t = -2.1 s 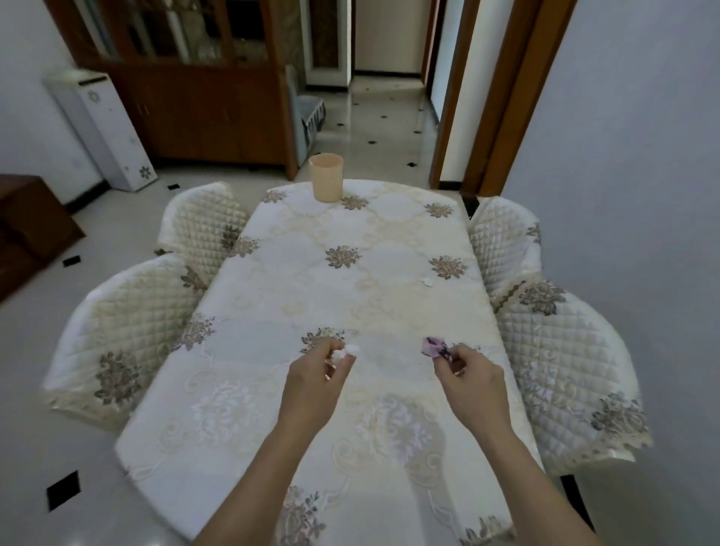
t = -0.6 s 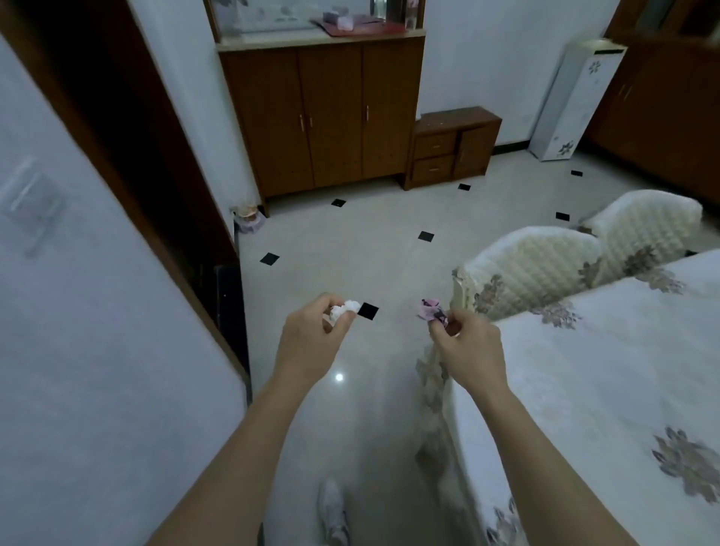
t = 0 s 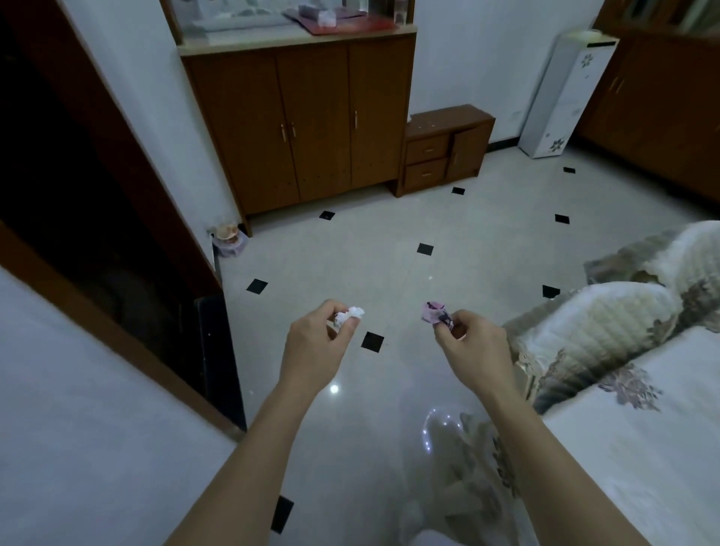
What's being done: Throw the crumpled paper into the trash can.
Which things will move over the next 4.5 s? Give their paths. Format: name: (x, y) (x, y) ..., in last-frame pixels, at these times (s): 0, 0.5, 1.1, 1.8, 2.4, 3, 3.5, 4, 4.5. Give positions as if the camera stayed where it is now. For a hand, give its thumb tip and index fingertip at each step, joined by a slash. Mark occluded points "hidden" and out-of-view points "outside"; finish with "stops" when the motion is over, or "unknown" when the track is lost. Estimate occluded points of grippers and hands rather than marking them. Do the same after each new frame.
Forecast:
white crumpled paper: (349, 316) (390, 199) (435, 150) (500, 109) (601, 103) (690, 102) outside outside outside
purple crumpled paper: (435, 313) (446, 215) (478, 173) (536, 139) (628, 142) (719, 139) outside outside outside
left hand: (358, 313)/(349, 329) (397, 196)/(390, 208) (442, 149)/(434, 157) (505, 107)/(496, 115) (607, 101)/(597, 108) (698, 100)/(686, 108) outside outside outside
right hand: (441, 319)/(457, 345) (450, 215)/(457, 231) (481, 170)/(487, 180) (535, 131)/(535, 138) (628, 132)/(625, 142) outside outside outside outside

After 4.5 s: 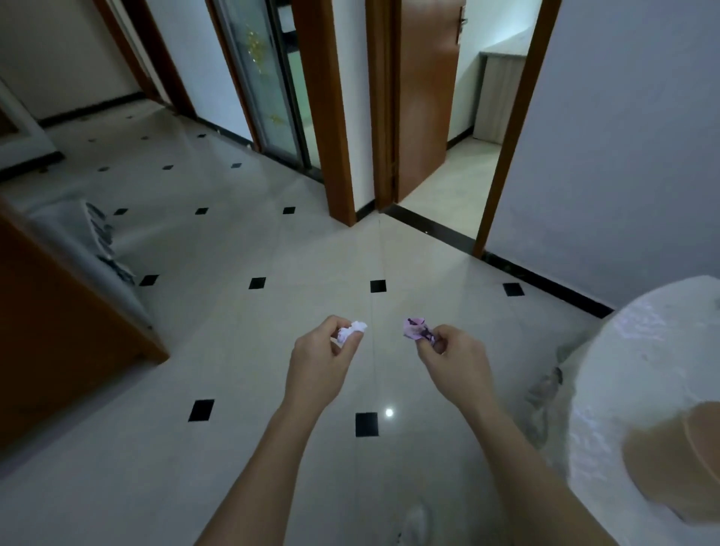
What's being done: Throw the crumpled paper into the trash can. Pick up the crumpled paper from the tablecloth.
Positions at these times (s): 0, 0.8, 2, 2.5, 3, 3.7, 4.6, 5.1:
white crumpled paper: (351, 331) (579, 232) outside hidden hidden hidden hidden hidden
purple crumpled paper: (417, 330) (633, 260) outside outside outside hidden hidden hidden
left hand: (360, 331)/(353, 342) (585, 237)/(577, 239) outside outside outside (647, 210)/(648, 201) (622, 146)/(625, 138) (686, 137)/(693, 131)
right hand: (425, 340)/(440, 361) (634, 265)/(634, 286) outside outside outside (706, 244)/outside (647, 161)/(668, 153) (705, 157)/outside

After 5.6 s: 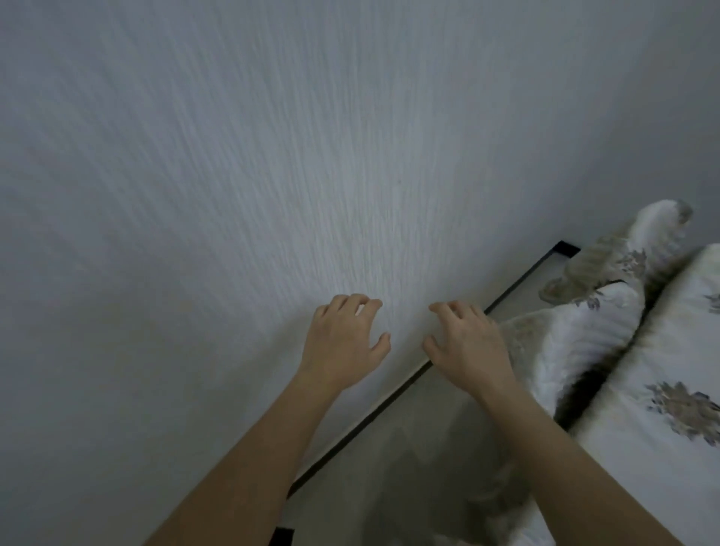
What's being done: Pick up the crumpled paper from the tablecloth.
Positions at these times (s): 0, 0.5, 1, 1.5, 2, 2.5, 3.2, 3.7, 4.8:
left hand: (385, 334)/(373, 306) (461, 270)/(458, 252) (531, 218)/(533, 206) (579, 192)/(583, 183) (658, 168)/(663, 161) outside outside outside outside
right hand: (428, 337)/(435, 311) (496, 285)/(504, 267) (562, 241)/(573, 237) (591, 224)/(606, 219) (667, 207)/(680, 206) outside outside outside outside

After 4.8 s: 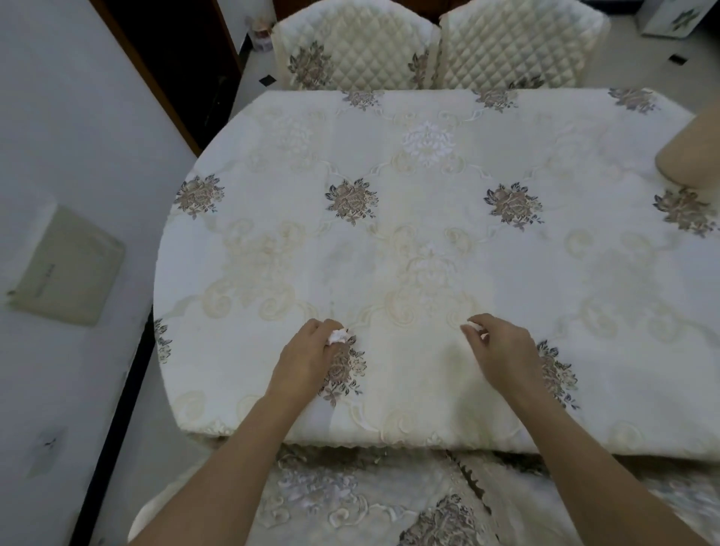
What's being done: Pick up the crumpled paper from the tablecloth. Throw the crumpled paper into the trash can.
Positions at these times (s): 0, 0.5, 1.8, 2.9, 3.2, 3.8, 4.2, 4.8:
white crumpled paper: (338, 335) (363, 266) outside outside outside outside outside outside
small white paper wad: (472, 326) (476, 279) outside outside outside outside outside outside
left hand: (339, 341)/(342, 333) (371, 273)/(366, 260) outside outside outside outside outside outside
right hand: (466, 327)/(469, 326) (469, 281)/(467, 282) outside outside outside outside outside outside

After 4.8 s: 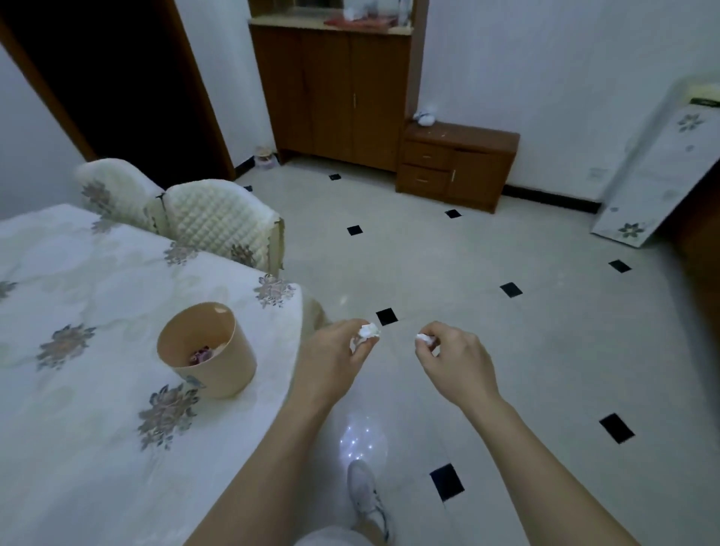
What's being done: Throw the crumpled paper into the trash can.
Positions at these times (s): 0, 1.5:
white crumpled paper: (367, 332) (157, 324)
small white paper wad: (425, 339) (182, 285)
left hand: (372, 337)/(368, 328) (168, 319)/(150, 324)
right hand: (425, 340)/(423, 348) (179, 286)/(181, 292)

